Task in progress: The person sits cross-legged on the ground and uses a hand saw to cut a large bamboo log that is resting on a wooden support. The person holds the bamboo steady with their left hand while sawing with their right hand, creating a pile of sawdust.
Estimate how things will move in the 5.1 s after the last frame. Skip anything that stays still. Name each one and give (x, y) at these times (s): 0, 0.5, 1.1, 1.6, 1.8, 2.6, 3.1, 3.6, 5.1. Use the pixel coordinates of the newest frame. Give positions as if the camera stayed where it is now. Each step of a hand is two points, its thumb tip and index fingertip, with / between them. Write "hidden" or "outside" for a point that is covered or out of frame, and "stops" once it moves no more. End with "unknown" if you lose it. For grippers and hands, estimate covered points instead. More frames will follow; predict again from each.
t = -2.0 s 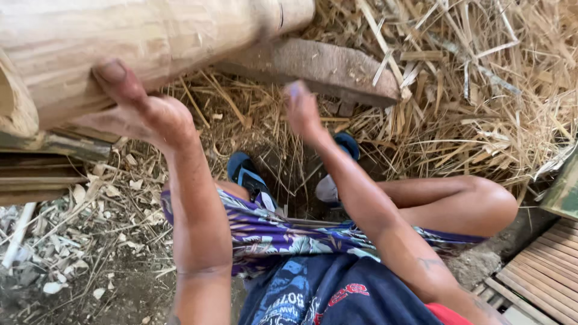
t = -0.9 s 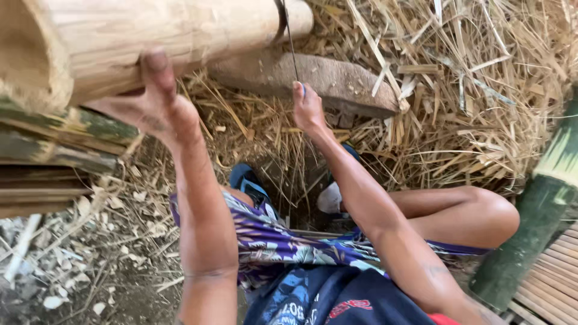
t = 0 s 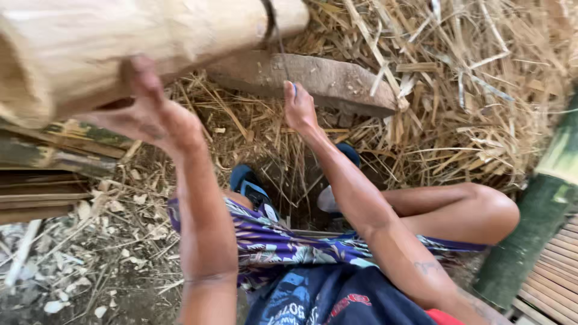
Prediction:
peeled bamboo log: (149, 43) (150, 46) (163, 41) (178, 40) (167, 48) (169, 52) (175, 51) (164, 36) (176, 46)
blue-handled machete: (284, 61) (280, 67) (317, 83) (304, 70) (266, 70) (282, 72) (294, 78) (307, 78) (312, 69)
left hand: (132, 55)/(71, 71) (104, 56)/(70, 71) (163, 82)/(86, 57) (172, 74)/(99, 67) (170, 94)/(102, 73) (161, 103)/(99, 85) (160, 95)/(98, 85) (135, 63)/(84, 65) (153, 72)/(97, 67)
right hand: (287, 80)/(288, 90) (293, 103)/(298, 104) (309, 101)/(311, 111) (312, 107)/(313, 111) (299, 112)/(299, 111) (301, 114)/(298, 119) (291, 104)/(286, 111) (306, 111)/(308, 115) (319, 90)/(315, 101)

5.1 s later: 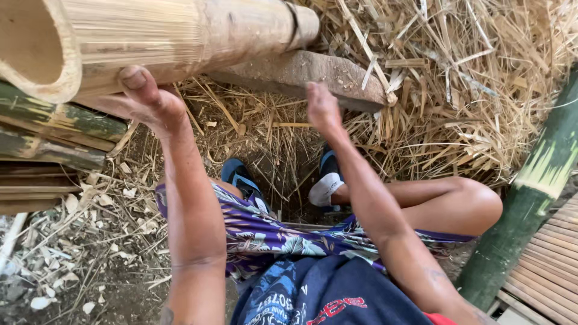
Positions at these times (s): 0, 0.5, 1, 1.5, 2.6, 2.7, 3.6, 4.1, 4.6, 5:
peeled bamboo log: (158, 38) (156, 34) (160, 35) (156, 29) (163, 31) (162, 28) (153, 32) (154, 32) (161, 26) (177, 30)
blue-handled machete: (305, 61) (275, 62) (271, 67) (325, 79) (325, 67) (317, 65) (314, 57) (297, 61) (309, 74) (309, 57)
left hand: (134, 66)/(73, 61) (120, 72)/(56, 74) (125, 67)/(61, 69) (89, 55)/(16, 93) (141, 55)/(71, 56) (144, 63)/(65, 69) (136, 52)/(63, 66) (137, 46)/(63, 63) (130, 60)/(50, 58) (159, 79)/(122, 48)
right hand: (312, 83)/(309, 95) (290, 99)/(291, 104) (284, 106)/(286, 112) (321, 110)/(321, 117) (323, 91)/(322, 103) (321, 87)/(321, 98) (316, 78)/(315, 92) (301, 94)/(297, 107) (315, 103)/(315, 114) (310, 90)/(309, 102)

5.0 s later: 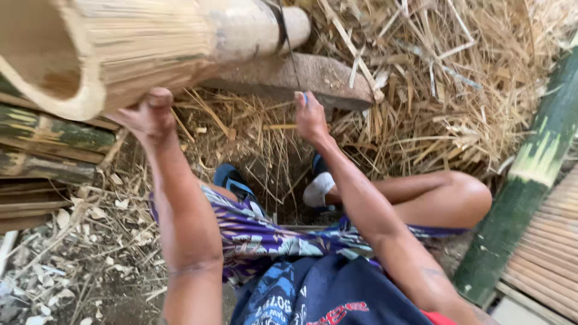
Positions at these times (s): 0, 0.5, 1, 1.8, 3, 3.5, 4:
peeled bamboo log: (158, 43) (156, 42) (162, 42) (143, 43) (151, 40) (147, 36) (151, 39)
blue-handled machete: (293, 61) (306, 55) (289, 66) (307, 76) (255, 67) (310, 65) (303, 64)
left hand: (142, 92)/(103, 64) (149, 101)/(92, 84) (153, 91)/(78, 80) (90, 54)/(22, 79) (152, 72)/(59, 77) (143, 68)/(56, 73) (134, 63)/(47, 68)
right hand: (296, 95)/(296, 105) (313, 80)/(313, 92) (295, 97)/(290, 109) (308, 99)/(314, 109) (279, 118)/(282, 110) (310, 87)/(310, 98) (303, 89)/(304, 101)

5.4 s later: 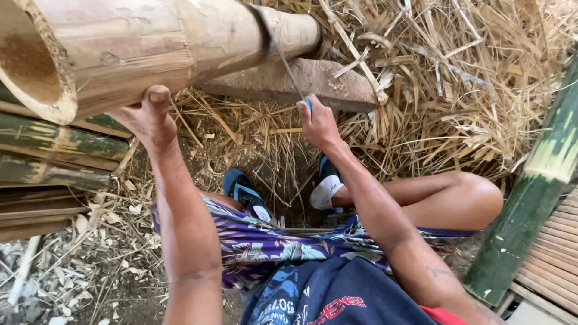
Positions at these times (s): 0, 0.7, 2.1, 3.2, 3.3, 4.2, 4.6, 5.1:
peeled bamboo log: (158, 47) (161, 61) (225, 69) (192, 60) (191, 64) (187, 59) (185, 53) (186, 54)
blue-handled machete: (287, 68) (287, 78) (367, 118) (302, 96) (312, 90) (306, 98) (312, 100) (294, 98)
left hand: (153, 90)/(83, 76) (178, 92)/(111, 64) (163, 44)/(76, 30) (134, 60)/(73, 62) (146, 59)/(78, 65) (159, 60)/(77, 71) (155, 58)/(69, 68) (138, 52)/(57, 62)
right hand: (303, 105)/(307, 110) (299, 104)/(304, 117) (342, 145)/(349, 149) (309, 128)/(312, 134) (317, 119)/(319, 126) (311, 124)/(311, 132) (316, 121)/(318, 133) (305, 124)/(306, 128)

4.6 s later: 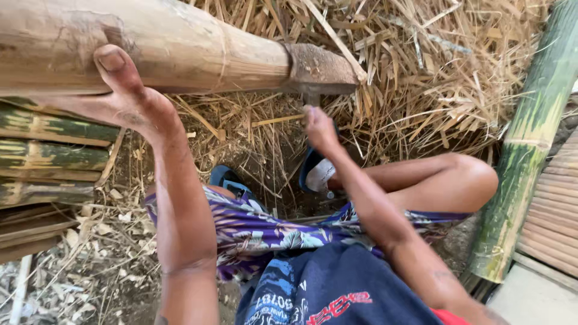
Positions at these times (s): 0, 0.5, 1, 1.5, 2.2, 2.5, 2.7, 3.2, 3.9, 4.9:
peeled bamboo log: (149, 47) (151, 47) (160, 46) (161, 50) (150, 49) (154, 58) (155, 47) (150, 49) (152, 56) (153, 55)
blue-handled machete: (301, 83) (280, 83) (285, 69) (288, 85) (302, 74) (285, 90) (305, 81) (306, 88) (273, 86) (295, 83)
left hand: (113, 58)/(15, 78) (90, 53)/outside (100, 72)/(55, 80) (96, 85)/(101, 81) (99, 93)/(111, 90) (90, 119)/(92, 87) (104, 102)/(96, 76) (122, 79)/(39, 97) (112, 71)/(22, 83) (122, 70)/(33, 88)
right hand: (307, 105)/(310, 118) (296, 110)/(296, 114) (308, 105)/(310, 113) (303, 116)/(306, 124) (316, 108)/(317, 118) (305, 119)/(309, 122) (318, 107)/(320, 115) (315, 114)/(307, 132) (298, 124)/(300, 126) (314, 117)/(313, 124)

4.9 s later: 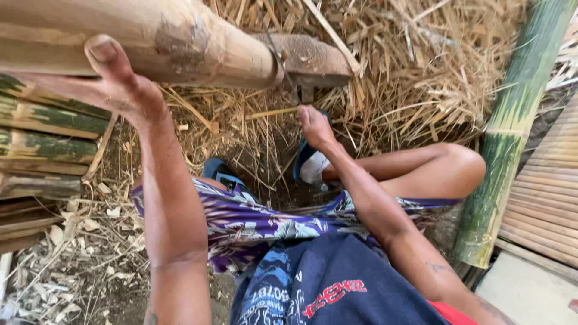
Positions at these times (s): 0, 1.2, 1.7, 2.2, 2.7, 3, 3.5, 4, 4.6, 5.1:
peeled bamboo log: (140, 38) (136, 38) (124, 32) (135, 35) (144, 36) (143, 34) (134, 41) (137, 36) (135, 49) (134, 38)
blue-handled machete: (285, 74) (282, 89) (297, 80) (252, 64) (266, 71) (285, 73) (297, 83) (293, 84) (282, 73) (271, 73)
left hand: (107, 50)/(11, 68) (80, 34)/outside (73, 40)/outside (76, 58)/(1, 44) (84, 54)/(25, 64) (83, 55)/(18, 75) (85, 63)/(37, 58) (87, 49)/(19, 53) (76, 67)/(56, 53) (88, 75)/(34, 51)
right hand: (304, 108)/(304, 116) (294, 115)/(297, 121) (303, 118)/(306, 126) (288, 109)/(291, 113) (291, 108)/(294, 113) (301, 110)/(301, 115) (306, 117)/(305, 126) (293, 112)/(297, 115) (301, 109)/(299, 116) (305, 111)/(307, 119)

